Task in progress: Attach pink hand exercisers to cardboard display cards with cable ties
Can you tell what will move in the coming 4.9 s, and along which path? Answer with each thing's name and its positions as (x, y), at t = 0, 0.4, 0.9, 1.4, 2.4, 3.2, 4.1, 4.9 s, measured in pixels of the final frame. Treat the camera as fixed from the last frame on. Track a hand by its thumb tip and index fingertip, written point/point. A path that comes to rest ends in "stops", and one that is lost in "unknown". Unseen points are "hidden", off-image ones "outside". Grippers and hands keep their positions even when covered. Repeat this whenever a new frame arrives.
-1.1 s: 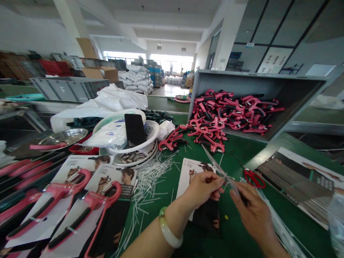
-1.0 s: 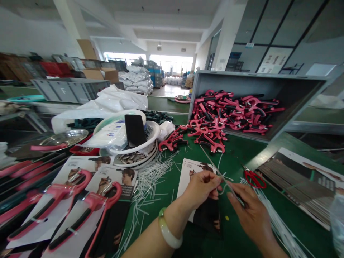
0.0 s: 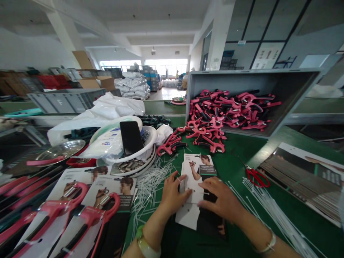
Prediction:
printed cardboard display card: (202, 179) (205, 180) (205, 180) (204, 180) (201, 182) (205, 188) stops
pink hand exerciser: (211, 145) (207, 141) (215, 139) (196, 165) (197, 182) (200, 188) stops
left hand: (189, 189)/(186, 175) (193, 192)/(190, 176) (193, 192)/(190, 175) (193, 192)/(190, 175) (191, 186)/(188, 172) (201, 170)/(200, 167) (202, 179)/(207, 180) (200, 181)/(206, 179)
right hand: (200, 195)/(201, 184) (210, 145)/(208, 141) (212, 134)/(218, 130) (197, 162)/(203, 161) (205, 186)/(202, 185) (206, 182)/(202, 185) (204, 182)/(202, 187) (202, 180)/(203, 188)

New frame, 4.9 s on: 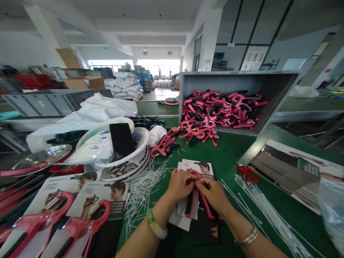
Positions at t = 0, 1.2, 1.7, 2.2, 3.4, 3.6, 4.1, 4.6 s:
left hand: (194, 182)/(200, 179) (201, 180)/(201, 181) (195, 174)/(195, 176) (195, 176)/(195, 179) (191, 185)/(195, 182) (193, 184)/(194, 180) (197, 186)/(196, 179) (178, 199)/(176, 200)
right hand: (196, 181)/(197, 189) (199, 183)/(199, 182) (196, 181)/(193, 174) (195, 180)/(193, 180) (199, 190)/(194, 191) (199, 197)/(196, 201) (202, 202)/(199, 207) (195, 209)/(193, 208)

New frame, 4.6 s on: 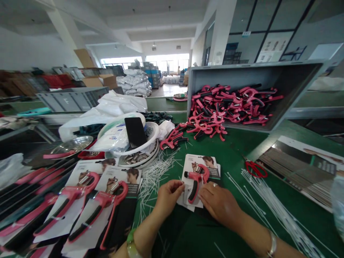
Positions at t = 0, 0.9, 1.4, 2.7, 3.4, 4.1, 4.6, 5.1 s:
red-handled scissors: (253, 168) (253, 168) (253, 168) (253, 168) (253, 168) (249, 166) (252, 164) (229, 201)
white cable tie: (184, 192) (194, 186) (193, 184) (189, 185) (196, 185) hidden hidden hidden
left hand: (184, 186)/(183, 187) (188, 187)/(193, 186) (189, 187)/(193, 184) (187, 185)/(186, 188) (192, 185)/(187, 184) (192, 188)/(188, 184) (201, 183)/(200, 186) (200, 184)/(201, 187)
right hand: (200, 195)/(198, 195) (197, 186)/(196, 190) (195, 186)/(198, 193) (196, 185)/(194, 189) (202, 193)/(197, 196) (250, 167)/(250, 169) (253, 167)/(254, 165) (219, 201)/(219, 195)

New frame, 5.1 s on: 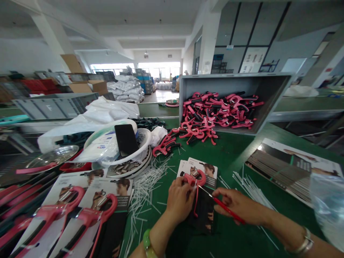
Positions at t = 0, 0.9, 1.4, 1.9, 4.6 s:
printed cardboard display card: (197, 193) (196, 194) (197, 194) (196, 194) (52, 205)
pink hand exerciser: (194, 183) (195, 184) (195, 183) (194, 183) (36, 208)
red-handled scissors: (221, 205) (219, 200) (212, 200) (209, 195) (244, 173)
left hand: (194, 189)/(194, 192) (191, 189)/(191, 195) (183, 191)/(178, 190) (185, 194)/(179, 192) (166, 158)/(163, 150)
right hand: (212, 206)/(212, 200) (209, 203)/(212, 201) (207, 214)/(204, 201) (206, 210)/(203, 199) (239, 191)/(237, 192)

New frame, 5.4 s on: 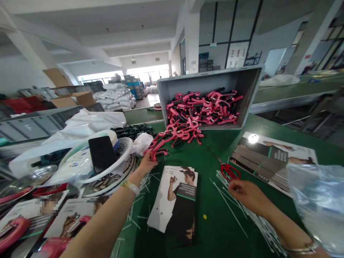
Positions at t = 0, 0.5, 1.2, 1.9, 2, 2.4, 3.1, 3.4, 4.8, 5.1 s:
printed cardboard display card: (175, 202) (176, 199) (180, 199) (182, 186) (178, 184) (176, 181) (185, 184) (187, 185) (187, 184) (185, 183)
white cable tie: hidden (227, 199) (211, 185) (206, 180) (204, 182) (198, 180) (197, 184) (198, 191) (190, 195) (187, 195)
right hand: (228, 188)/(229, 193) (222, 190)/(224, 190) (205, 183)/(210, 185) (193, 176)/(197, 180) (192, 178)/(195, 182) (187, 176)/(192, 181) (186, 182)/(190, 189) (187, 186)/(190, 193) (190, 194)/(188, 197) (194, 191)/(189, 201)

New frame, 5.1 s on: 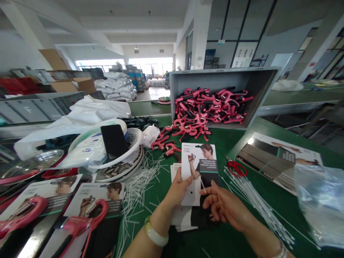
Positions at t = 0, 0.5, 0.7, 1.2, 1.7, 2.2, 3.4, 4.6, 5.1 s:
printed cardboard display card: (200, 175) (203, 178) (201, 179) (177, 174) (173, 175) (198, 176) (191, 171) (189, 178) (189, 177)
white cable tie: (203, 186) (196, 181) (194, 179) (186, 172) (186, 174) hidden hidden hidden hidden
white cable tie: hidden hidden hidden hidden hidden hidden hidden (225, 181) (204, 176)
left hand: (195, 175)/(189, 164) (193, 178)/(192, 168) (190, 177)/(192, 169) (178, 175)/(179, 169) (177, 174)/(178, 172) (187, 176)/(188, 169) (186, 171)/(182, 163) (179, 181)/(175, 177) (183, 184)/(177, 176)

